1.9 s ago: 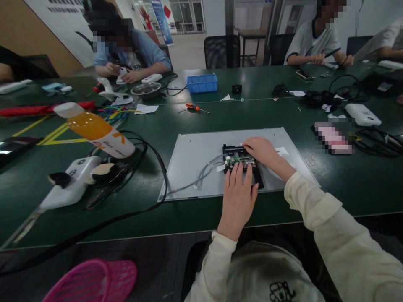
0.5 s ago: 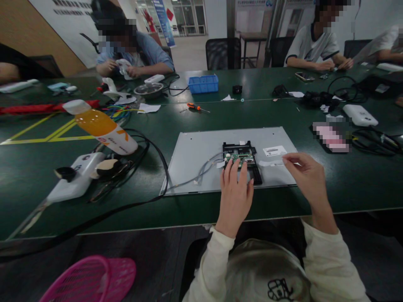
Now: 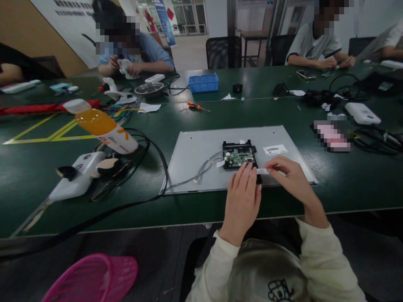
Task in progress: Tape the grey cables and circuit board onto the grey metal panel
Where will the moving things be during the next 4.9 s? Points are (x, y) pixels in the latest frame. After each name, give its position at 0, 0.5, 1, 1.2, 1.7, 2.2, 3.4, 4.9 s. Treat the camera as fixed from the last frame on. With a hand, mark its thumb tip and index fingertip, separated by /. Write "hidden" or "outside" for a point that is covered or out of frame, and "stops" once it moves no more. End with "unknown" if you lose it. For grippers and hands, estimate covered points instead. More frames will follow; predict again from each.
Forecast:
long white tape strip: (262, 171) (263, 172) (264, 171) (262, 171) (256, 171) (256, 170) (255, 170) (251, 170)
right hand: (270, 170)/(265, 171) (270, 171)/(264, 171) (275, 170)/(268, 166) (269, 181)/(259, 170) (263, 185)/(258, 168) (263, 185)/(258, 170) (262, 187)/(257, 170) (258, 186)/(252, 170)

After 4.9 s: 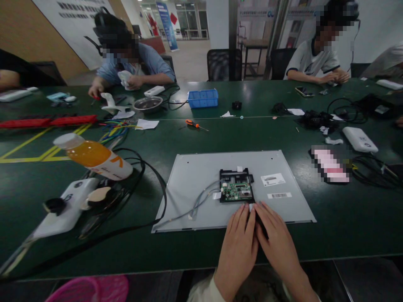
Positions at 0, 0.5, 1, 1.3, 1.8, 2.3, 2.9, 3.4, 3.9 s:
long white tape strip: (252, 206) (254, 207) (259, 209) (257, 209) (271, 196) (277, 193) stops
small white tape piece: (217, 195) (217, 195) (217, 195) (217, 195) (217, 195) (219, 195) (208, 194) (199, 193) (198, 193)
left hand: (250, 235)/(257, 210) (252, 236)/(257, 212) (257, 236)/(256, 212) (255, 235)/(254, 212) (255, 234)/(253, 212) (228, 216)/(228, 200) (213, 199)/(217, 196) (194, 197)/(196, 188) (256, 218)/(253, 198)
right hand: (259, 226)/(253, 207) (260, 225)/(255, 206) (272, 219)/(272, 201) (266, 210)/(266, 193) (281, 201)/(278, 194) (282, 204)/(279, 195) (281, 207)/(275, 198) stops

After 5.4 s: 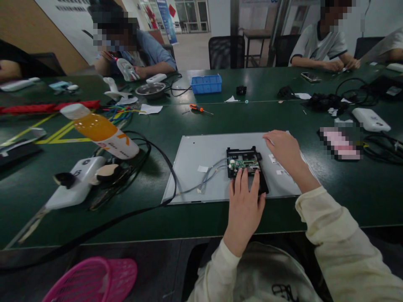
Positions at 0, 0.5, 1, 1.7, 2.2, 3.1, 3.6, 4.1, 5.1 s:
long white tape strip: (283, 169) (283, 169) (283, 169) (283, 169) (295, 164) hidden hidden (294, 168) (295, 165)
small white tape piece: hidden (273, 147) (274, 148) (274, 145) (274, 145) (272, 145) hidden hidden (247, 147)
right hand: (267, 140)/(263, 139) (278, 149)/(274, 146) (270, 153)/(270, 147) (278, 148)/(276, 152) (280, 146)/(282, 156) (274, 146)/(272, 147) (255, 142)/(253, 144) (246, 149)/(247, 153) (283, 155)/(277, 153)

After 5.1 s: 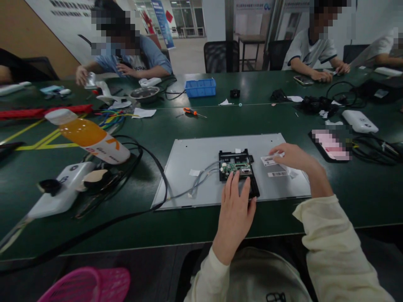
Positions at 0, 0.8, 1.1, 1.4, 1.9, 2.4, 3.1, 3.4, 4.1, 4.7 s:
long white tape strip: (286, 169) (273, 178) (258, 181) stops
left hand: (252, 198)/(252, 179) (249, 196)/(249, 180) (246, 195)/(247, 180) (255, 202)/(258, 184) (266, 207)/(261, 185) (265, 210)/(261, 187) (261, 210)/(260, 187) (261, 208)/(259, 187) (261, 208)/(259, 187) (249, 205)/(244, 183)
right hand: (275, 158)/(270, 156) (282, 164)/(282, 164) (271, 170)/(269, 171) (267, 176)/(267, 175) (267, 178)/(267, 178) (266, 188)/(257, 181) (262, 203)/(256, 186) (263, 204)/(256, 187) (263, 205)/(257, 186) (261, 206)/(261, 185)

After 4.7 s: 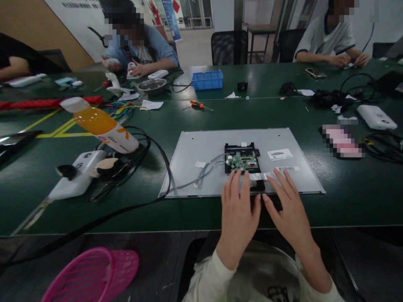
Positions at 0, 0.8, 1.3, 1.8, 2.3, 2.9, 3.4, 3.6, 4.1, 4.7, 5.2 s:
small white tape piece: (200, 164) (203, 165) hidden hidden hidden (223, 166) stops
left hand: (253, 196)/(250, 174) (203, 166)/(202, 166) (202, 165)/(203, 167) (211, 166)/(213, 168) (221, 169)/(223, 173) (221, 173)/(223, 167) (231, 180)/(228, 163) (230, 181)/(227, 165) (229, 179)/(226, 162) (253, 194)/(260, 185) (252, 194)/(258, 186)
right hand: (265, 198)/(267, 177) (267, 197)/(266, 180) (267, 198)/(266, 182) (267, 197)/(265, 181) (268, 197)/(265, 181) (268, 196)/(265, 181) (268, 196)/(265, 180) (269, 196)/(265, 180) (273, 194)/(270, 178) (275, 177)/(268, 173) (268, 182)/(263, 173)

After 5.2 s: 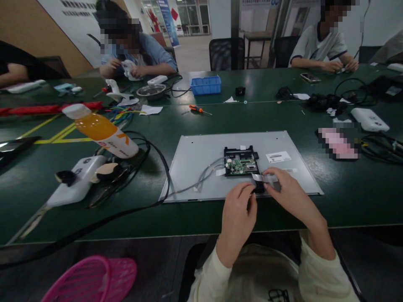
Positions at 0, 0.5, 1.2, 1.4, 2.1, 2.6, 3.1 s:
long white tape strip: (264, 178) (269, 176) (287, 166) (277, 168) stops
small white tape piece: (220, 172) (220, 172) (223, 171) (215, 169) (188, 164) (183, 164) (183, 164)
left hand: (252, 196)/(258, 189) (253, 196)/(259, 189) (221, 180)/(224, 171) (221, 175)/(224, 170) (183, 167)/(186, 159) (238, 179)/(236, 163) (244, 186)/(245, 171)
right hand: (267, 185)/(263, 176) (279, 176)/(276, 175) (286, 178)/(283, 168) (284, 180)/(279, 171) (283, 180)/(279, 172) (282, 180)/(277, 172) (269, 167)/(263, 158)

